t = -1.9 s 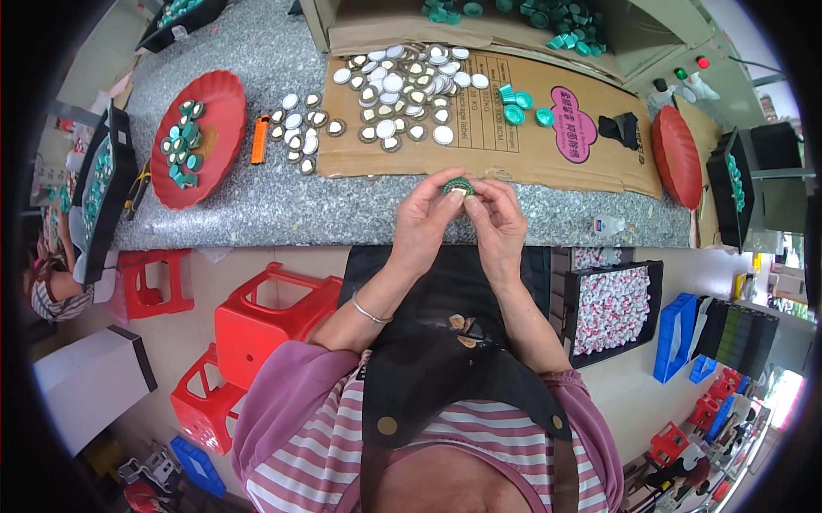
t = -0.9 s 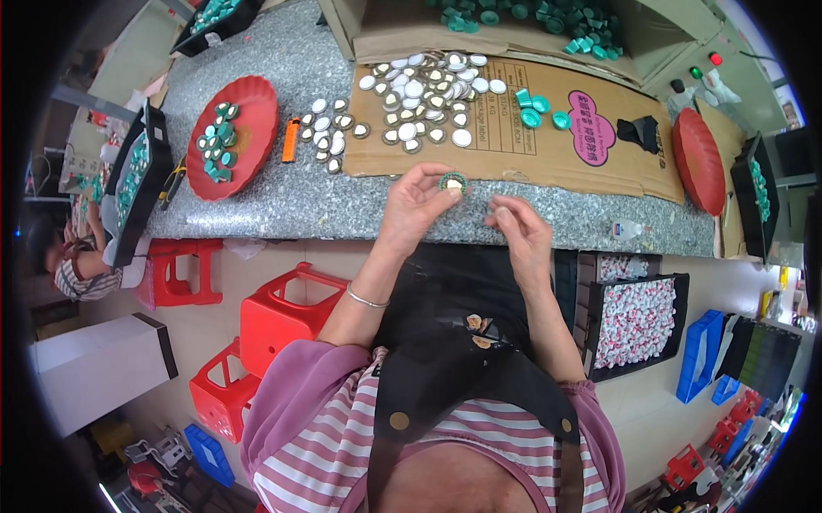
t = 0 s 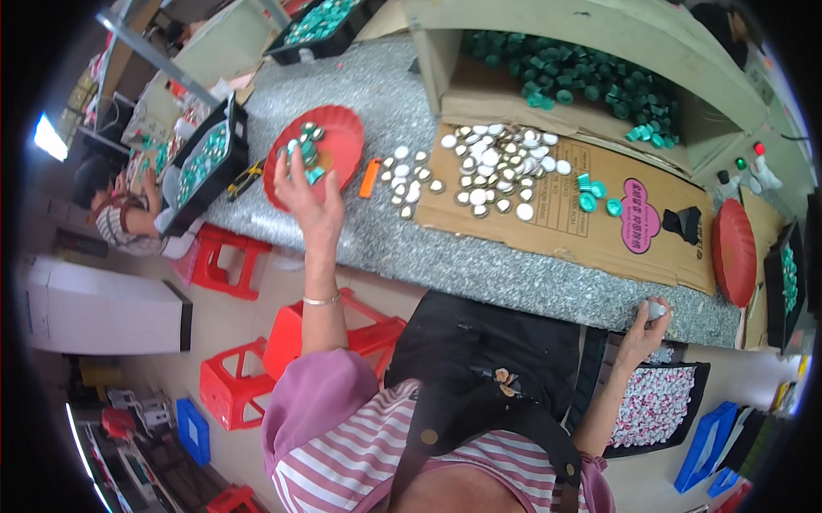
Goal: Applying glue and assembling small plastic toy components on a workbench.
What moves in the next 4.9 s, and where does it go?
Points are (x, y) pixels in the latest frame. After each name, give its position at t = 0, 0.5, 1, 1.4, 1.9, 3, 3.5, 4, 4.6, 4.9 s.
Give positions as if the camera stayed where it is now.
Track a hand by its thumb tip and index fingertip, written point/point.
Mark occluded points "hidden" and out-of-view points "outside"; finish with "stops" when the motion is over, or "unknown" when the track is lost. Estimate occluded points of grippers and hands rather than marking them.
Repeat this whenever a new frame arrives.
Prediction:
small glue bottle: (656, 309) (653, 290) (653, 288) (611, 272) (586, 271) (608, 297) (606, 299) (600, 303) (595, 300) (593, 299)
green plastic cap: hidden (534, 97) (528, 81) (573, 255) (542, 265) (533, 258) (537, 259) (542, 265) (544, 268) (545, 271)
left hand: (332, 174)/(309, 149) (530, 120)/(530, 117) (528, 92)/(531, 79) (562, 272)/(570, 268) (538, 281)/(543, 248) (525, 265)/(534, 241) (521, 260)/(531, 240) (528, 267)/(542, 247) (531, 271)/(547, 252) (530, 273)/(548, 252)
right hand: (644, 305)/(660, 298) (636, 282)/(651, 274) (633, 283)/(646, 275) (582, 274)/(592, 257) (559, 275)/(574, 250) (602, 311)/(613, 293) (587, 311)/(608, 292) (574, 311)/(597, 293) (570, 307)/(591, 289) (569, 307)/(590, 289)

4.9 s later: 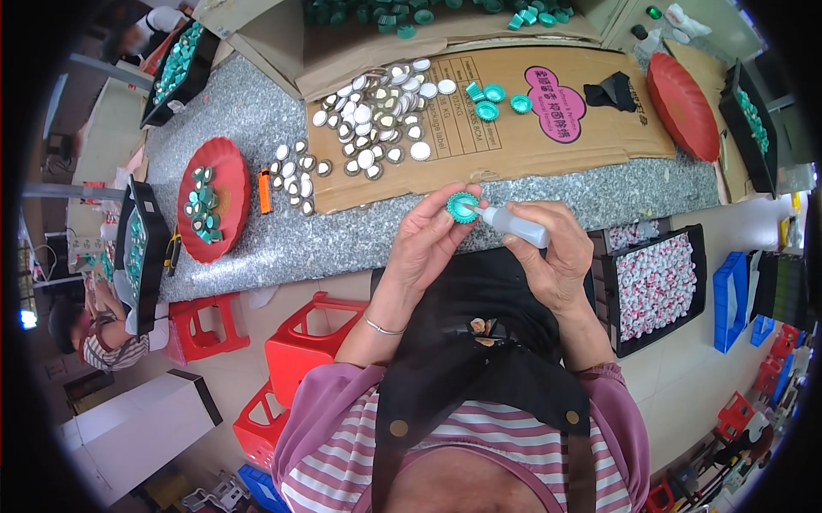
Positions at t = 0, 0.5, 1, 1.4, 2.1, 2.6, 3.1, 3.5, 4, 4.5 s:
small glue bottle: (515, 226) (513, 227) (515, 227) (516, 227) (517, 227) (562, 212) (603, 197) stops
green plastic cap: (462, 206) (461, 203) (458, 202) (459, 203) (462, 209) (461, 208) (422, 207) (387, 221) (412, 220) (418, 210)
gold and white disc: (420, 150) (420, 150) (420, 150) (420, 150) (420, 150) (420, 150) (420, 150) (418, 150) (474, 161) (478, 161)
left hand: (448, 215)/(462, 183) (447, 214)/(456, 178) (451, 214)/(456, 179) (455, 213)/(456, 184) (450, 210)/(460, 194) (446, 205)/(457, 195) (403, 207)/(414, 192) (372, 223)/(382, 207) (393, 219)/(406, 204) (400, 213)/(415, 194)
right hand: (504, 237)/(518, 209) (503, 237)/(514, 212) (505, 235)/(515, 213) (505, 235)/(513, 214) (504, 233)/(513, 213) (556, 224)/(573, 201) (594, 211)/(616, 201) (433, 160)/(422, 145) (495, 153)/(492, 142) (486, 170)/(478, 150)

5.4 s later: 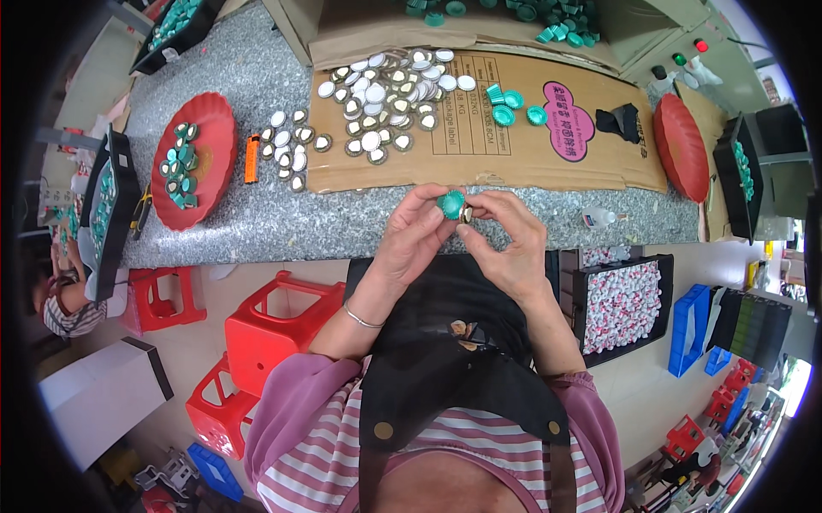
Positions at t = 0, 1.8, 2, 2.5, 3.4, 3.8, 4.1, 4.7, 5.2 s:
green plastic cap: (451, 204) (455, 211) (452, 210) (454, 209) (459, 207) (454, 203) (465, 204) (465, 209) (163, 163)
gold and white disc: (466, 214) (465, 214) (459, 212) (457, 215) (459, 208) (454, 207) (466, 208) (464, 214) (164, 161)
left hand: (437, 213)/(445, 186) (448, 219)/(459, 194) (449, 218)/(460, 192) (446, 213)/(459, 195) (456, 209)/(464, 186) (455, 209)/(457, 187) (461, 212)/(461, 188) (462, 221)/(465, 201) (209, 166)/(191, 150)
right hand: (466, 229)/(471, 198) (466, 228)/(469, 199) (462, 225)/(463, 202) (462, 225)/(468, 204) (466, 225)/(471, 204) (469, 221)/(476, 200) (475, 219)/(477, 197) (470, 219)/(471, 199) (593, 244)/(629, 239)

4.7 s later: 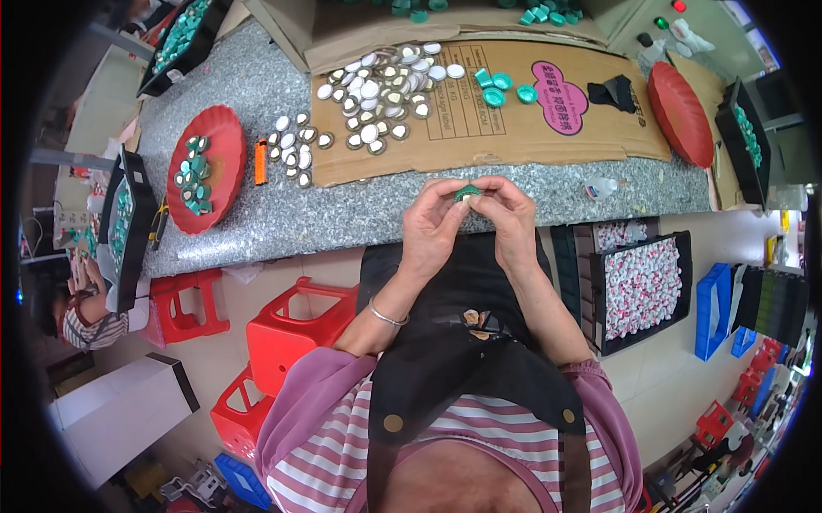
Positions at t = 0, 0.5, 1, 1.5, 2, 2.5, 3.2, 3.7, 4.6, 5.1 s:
small glue bottle: (601, 189) (601, 189) (613, 197) (520, 172) (499, 188) (521, 193) (528, 188) (544, 201) (513, 198) (513, 200)
green plastic cap: (467, 192) (179, 169) hidden hidden hidden hidden hidden hidden hidden hidden
gold and white disc: (467, 198) (179, 168) hidden hidden hidden hidden hidden hidden hidden hidden
green plastic cap: (493, 96) (493, 96) (492, 95) (453, 169) (443, 181) (447, 183) (447, 188) (439, 180) (448, 178) (448, 183)
green plastic cap: (483, 78) (483, 78) (488, 77) (517, 57) (517, 46) stops
left hand: (465, 204)/(466, 185) (223, 170)/(206, 156) (495, 109)/(486, 89) (460, 186)/(457, 161) (456, 198)/(445, 165) (457, 201)/(451, 160) (441, 202)/(447, 169) (429, 194)/(436, 160) (431, 191)/(439, 163) (431, 191)/(445, 169)
right hand: (473, 202)/(473, 183) (603, 222)/(638, 214) (592, 198)/(604, 184) (516, 191)/(508, 155) (508, 204)/(501, 175) (526, 213)/(533, 188) (527, 208)/(537, 185) (533, 229)/(555, 201) (499, 220)/(517, 193) (495, 220)/(513, 193)

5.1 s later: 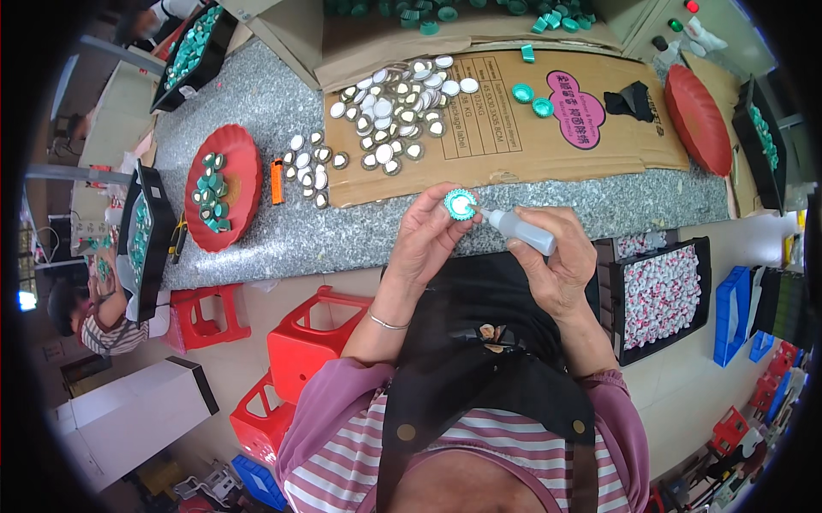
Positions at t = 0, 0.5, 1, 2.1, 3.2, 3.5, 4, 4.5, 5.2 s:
small glue bottle: (521, 231) (519, 229) (516, 232) (517, 230) (627, 215) stops
green plastic cap: (460, 204) (465, 209) (464, 206) (465, 208) (439, 204) (424, 197) (408, 208) (414, 211) (442, 197)
gold and white disc: (435, 128) (435, 128) (435, 128) (435, 128) (435, 128) (435, 128) (455, 134) (479, 148) (476, 175)
left hand: (444, 210)/(458, 186) (449, 213)/(463, 190) (446, 211)/(462, 183) (457, 207)/(462, 191) (421, 199)/(435, 191) (405, 194)/(419, 185) (389, 202)/(403, 192) (396, 205)/(412, 195) (422, 204)/(434, 183)
right hand: (508, 242)/(525, 215) (506, 240)/(521, 213) (503, 241)/(516, 217) (505, 237)/(515, 217) (612, 212)/(630, 199) (516, 206)/(532, 191) (466, 137)/(472, 132) (486, 154)/(491, 132) (484, 191)/(479, 164)

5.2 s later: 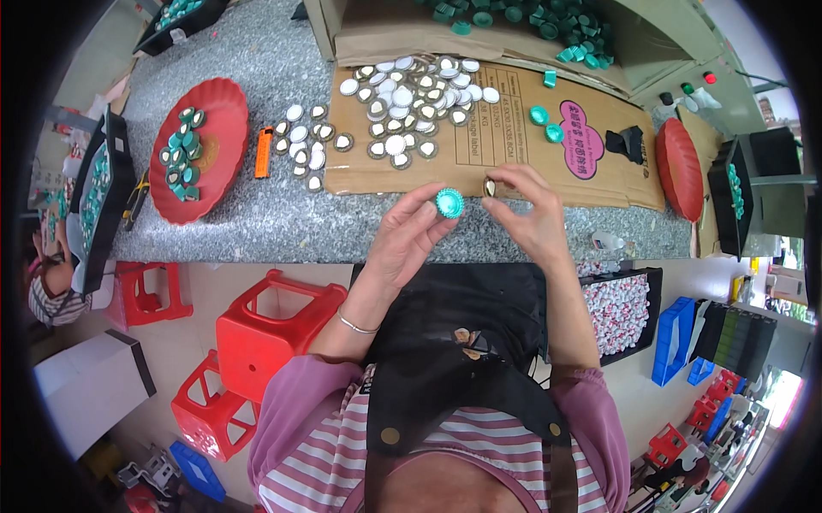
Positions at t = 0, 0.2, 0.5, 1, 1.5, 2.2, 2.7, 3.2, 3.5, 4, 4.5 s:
green plastic cap: (448, 203) (467, 210) (474, 212) (476, 213) (475, 216) (465, 216) (470, 214) (466, 212) (467, 213) (479, 211) (475, 216)
gold and white disc: (489, 187) (490, 216) (489, 217) (489, 217) (486, 219) (467, 222) (473, 220) (469, 218) (469, 219) (482, 214) (477, 218)
left hand: (429, 206)/(441, 186) (450, 214)/(461, 192) (458, 215)/(467, 195) (467, 221)/(475, 198) (467, 224)/(475, 199) (460, 222)/(466, 201) (466, 224)/(471, 204) (466, 222)/(472, 200) (465, 217)/(472, 197) (470, 221)/(474, 194) (469, 221)/(470, 188)
right hand: (490, 203)/(491, 176) (485, 234)/(493, 199) (485, 232)/(493, 201) (484, 233)/(492, 201) (483, 236)/(491, 209) (472, 233)/(480, 210) (478, 227)/(482, 216) (479, 225)/(480, 214) (476, 225)/(478, 211) (496, 218)/(498, 208) (492, 223)/(497, 204)

